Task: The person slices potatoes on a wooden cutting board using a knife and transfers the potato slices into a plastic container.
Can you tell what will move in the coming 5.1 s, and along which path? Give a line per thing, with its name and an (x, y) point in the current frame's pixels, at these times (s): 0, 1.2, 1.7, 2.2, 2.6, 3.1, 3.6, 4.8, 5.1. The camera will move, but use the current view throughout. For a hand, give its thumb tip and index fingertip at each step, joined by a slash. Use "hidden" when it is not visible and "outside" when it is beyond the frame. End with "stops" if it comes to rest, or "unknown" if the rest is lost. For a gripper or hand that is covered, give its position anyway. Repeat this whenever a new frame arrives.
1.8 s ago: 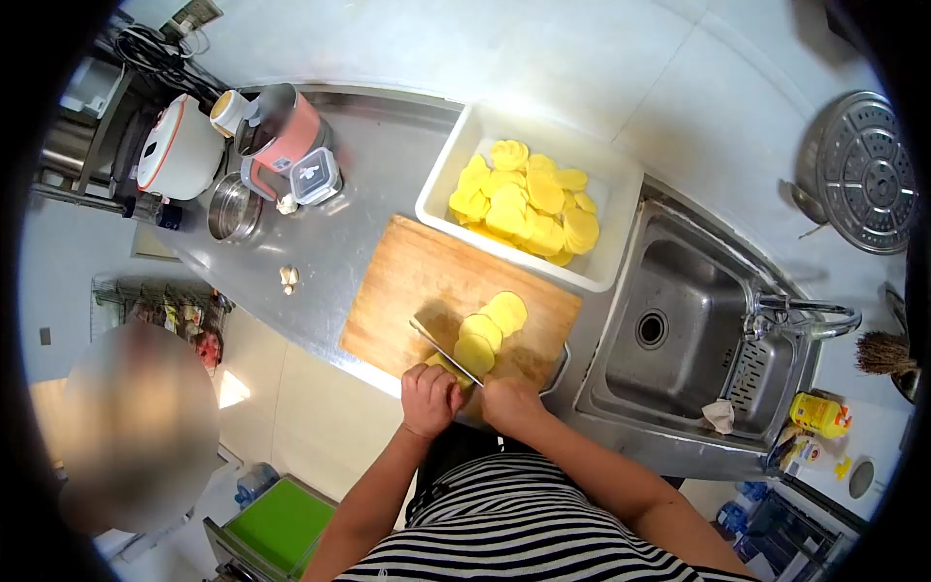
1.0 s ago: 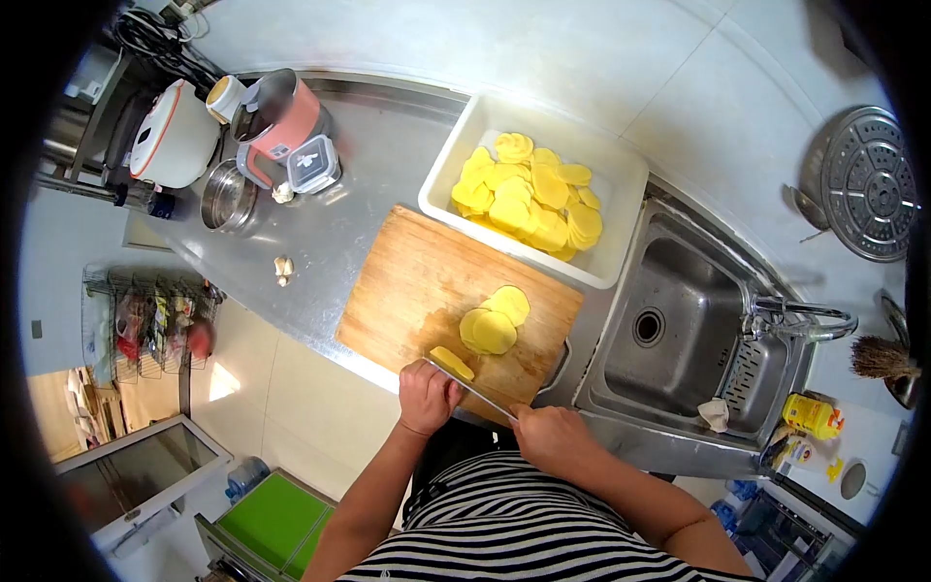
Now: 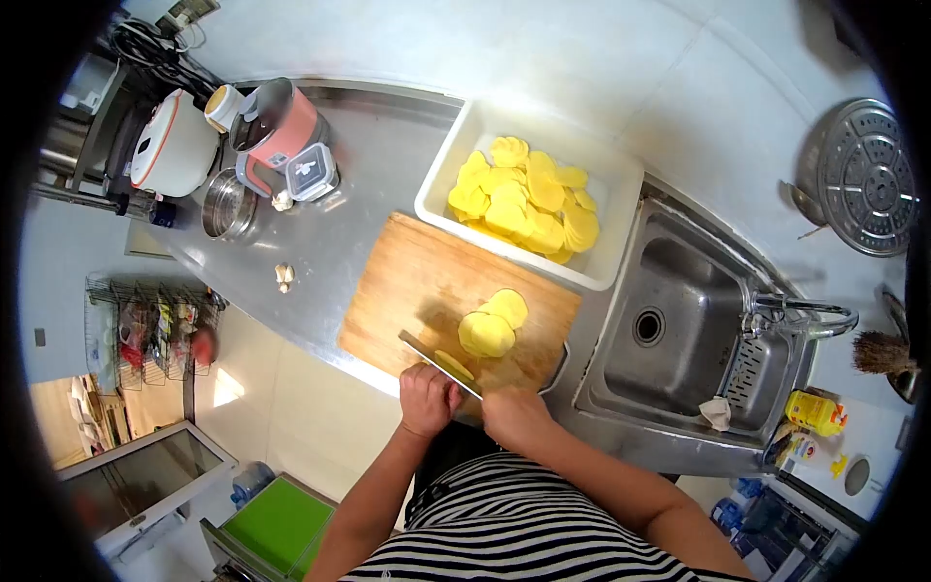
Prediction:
steel cleaver: (436, 362) (510, 345) (559, 359) (537, 350) (510, 341) (526, 284) (583, 205) (490, 357) (495, 345)
stack of potato slices: (492, 324) (492, 324) (496, 324) (498, 316) (493, 305) (506, 216) (506, 199) hidden hidden
left hand: (458, 385)/(450, 375) (452, 388)/(450, 377) (485, 358)/(465, 310) (489, 357)/(481, 294) (489, 347)/(475, 279) (512, 261)/(491, 203) (480, 195)/(466, 166) (471, 387)/(422, 344) (483, 380)/(435, 339)
right hand: (493, 414)/(497, 417) (544, 392)/(557, 397) (570, 397)/(576, 414) (543, 392)/(544, 401) (510, 374)/(517, 378) (530, 326)/(541, 330) (600, 278)/(604, 282) (523, 406)/(520, 379) (525, 393)/(534, 392)

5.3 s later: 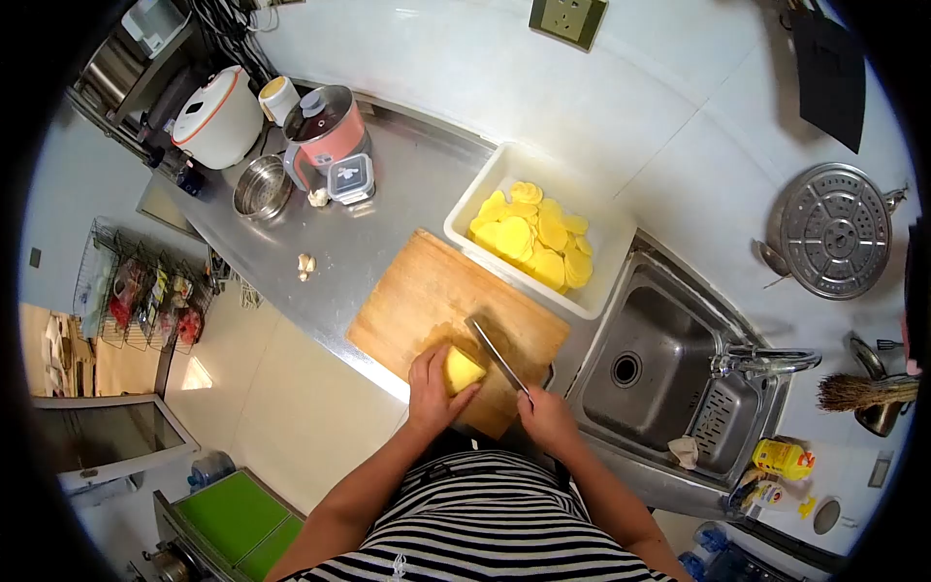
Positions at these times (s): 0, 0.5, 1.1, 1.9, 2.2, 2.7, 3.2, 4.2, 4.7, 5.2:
steel cleaver: (493, 351) (472, 366) (475, 371) (466, 361) (464, 359) (458, 353) (460, 352) (470, 341) (476, 372) (453, 353)
left hand: (473, 384)/(446, 348) (472, 382)/(470, 369) stops
right hand: (521, 394)/(528, 402) (519, 411)/(519, 396) (521, 418)/(522, 402) (517, 404)/(522, 404) (516, 402)/(520, 404) (505, 395)/(512, 396) (509, 394)/(512, 395) (509, 383)/(514, 384) (524, 414)/(531, 411) (507, 397)/(509, 398)

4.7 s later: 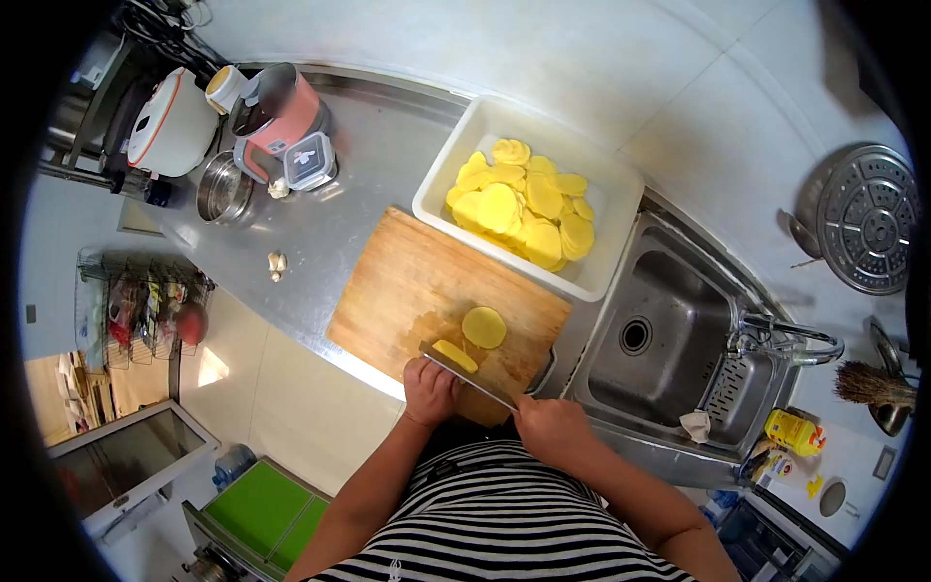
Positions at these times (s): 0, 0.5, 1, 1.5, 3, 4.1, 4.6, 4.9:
steel cleaver: (464, 372) (436, 354) (447, 358) (434, 348) (451, 363) (439, 352) (440, 344) (445, 341)
right hand: (519, 418)/(527, 412) (499, 400)/(502, 399) (507, 403)/(510, 402) (490, 393)/(495, 394) (509, 407)/(515, 406) (492, 398)/(500, 400) (488, 386)/(494, 389) (493, 380)/(497, 384)

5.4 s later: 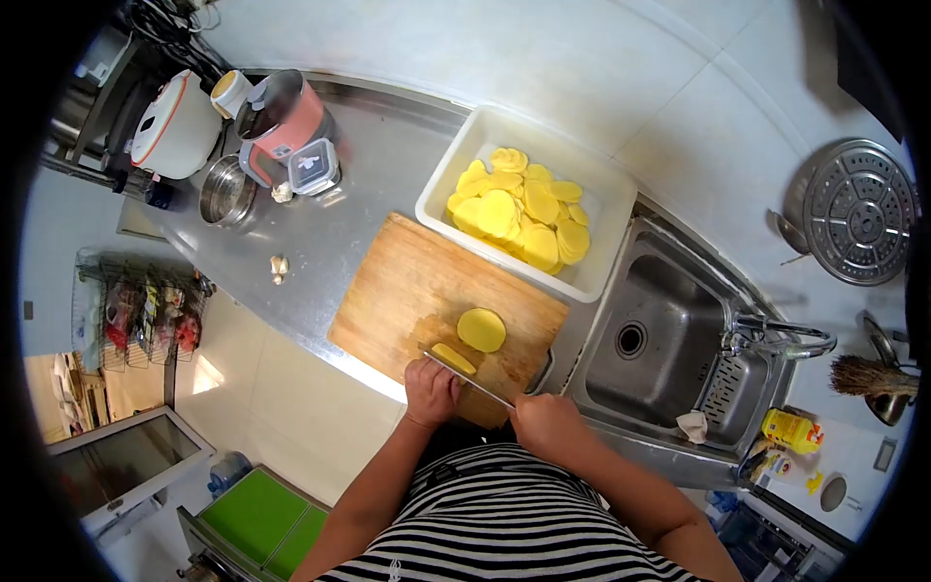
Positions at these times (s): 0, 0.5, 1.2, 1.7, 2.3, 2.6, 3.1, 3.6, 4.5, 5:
steel cleaver: (465, 378) (441, 358) (443, 356) (441, 345) (467, 380) (459, 374) (437, 352) (450, 360) (467, 382) (471, 372)
right hand: (511, 414)/(524, 416) (496, 405)/(502, 408) (496, 401)/(501, 403) (489, 389)/(492, 390) (518, 421)/(524, 419) (509, 418)/(519, 421) (486, 400)/(494, 401) (496, 404)/(502, 407) (518, 424)/(523, 421) (514, 415)/(520, 417)

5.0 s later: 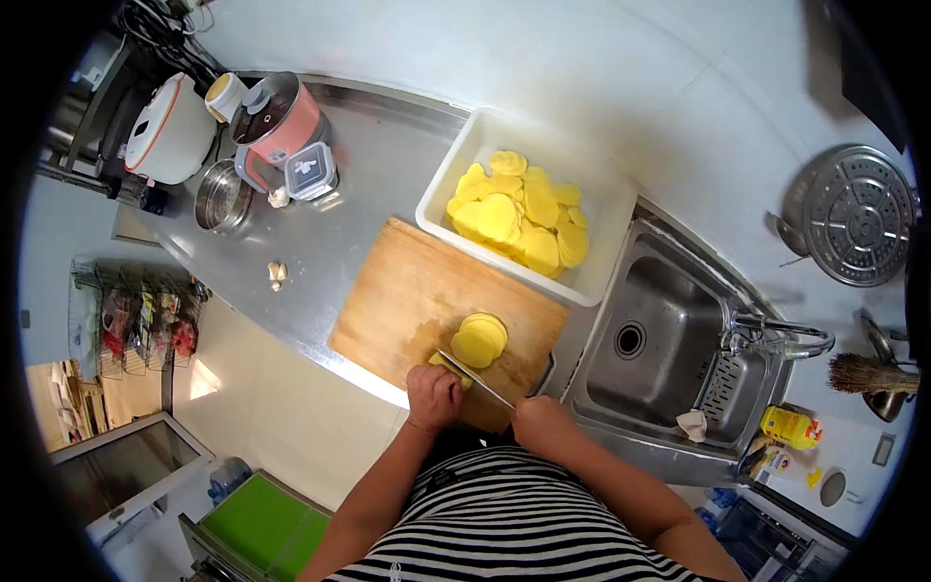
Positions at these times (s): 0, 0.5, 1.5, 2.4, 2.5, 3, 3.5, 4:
steel cleaver: (473, 377) (471, 390) (438, 358) (494, 360) (508, 351) (547, 367) (506, 378) (532, 347)
peeled potato chunk: (449, 370) (451, 369) (447, 369) (456, 377) (457, 378) (449, 395) stops
stack of potato slices: (479, 339) (479, 339) (479, 339) (479, 339) (479, 339) (491, 334) (487, 329) (518, 283)
left hand: (459, 382)/(455, 378) (458, 382)/(453, 375) (455, 382)/(453, 377) (452, 385)/(452, 376) (450, 385)/(450, 373) (485, 356)/(467, 310) (487, 359)/(467, 305) (523, 321)/(504, 259)
right hand: (517, 419)/(523, 421) (518, 430)/(524, 426) (488, 404)/(492, 405) (529, 396)/(533, 399) (543, 401)/(548, 405) (550, 414)/(553, 428) (506, 407)/(511, 419) (526, 389)/(530, 405)

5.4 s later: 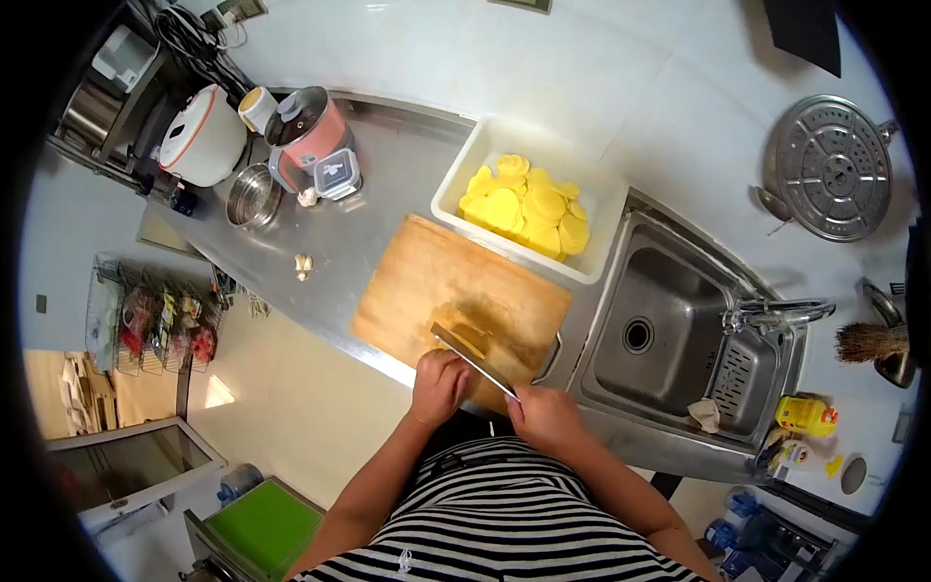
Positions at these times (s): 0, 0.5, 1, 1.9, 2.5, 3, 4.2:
steel cleaver: (470, 358) (467, 359) (456, 346) (463, 345) (451, 332) (465, 332) (451, 343)
round potato slice: hidden hidden hidden (467, 345) (471, 340) (488, 323) (488, 323)
right hand: (513, 401)/(518, 398) (515, 402)/(517, 388) (510, 388)/(514, 389) (502, 383)/(511, 390) (490, 371)/(499, 380) (505, 370)/(513, 376) (496, 385)/(504, 389)

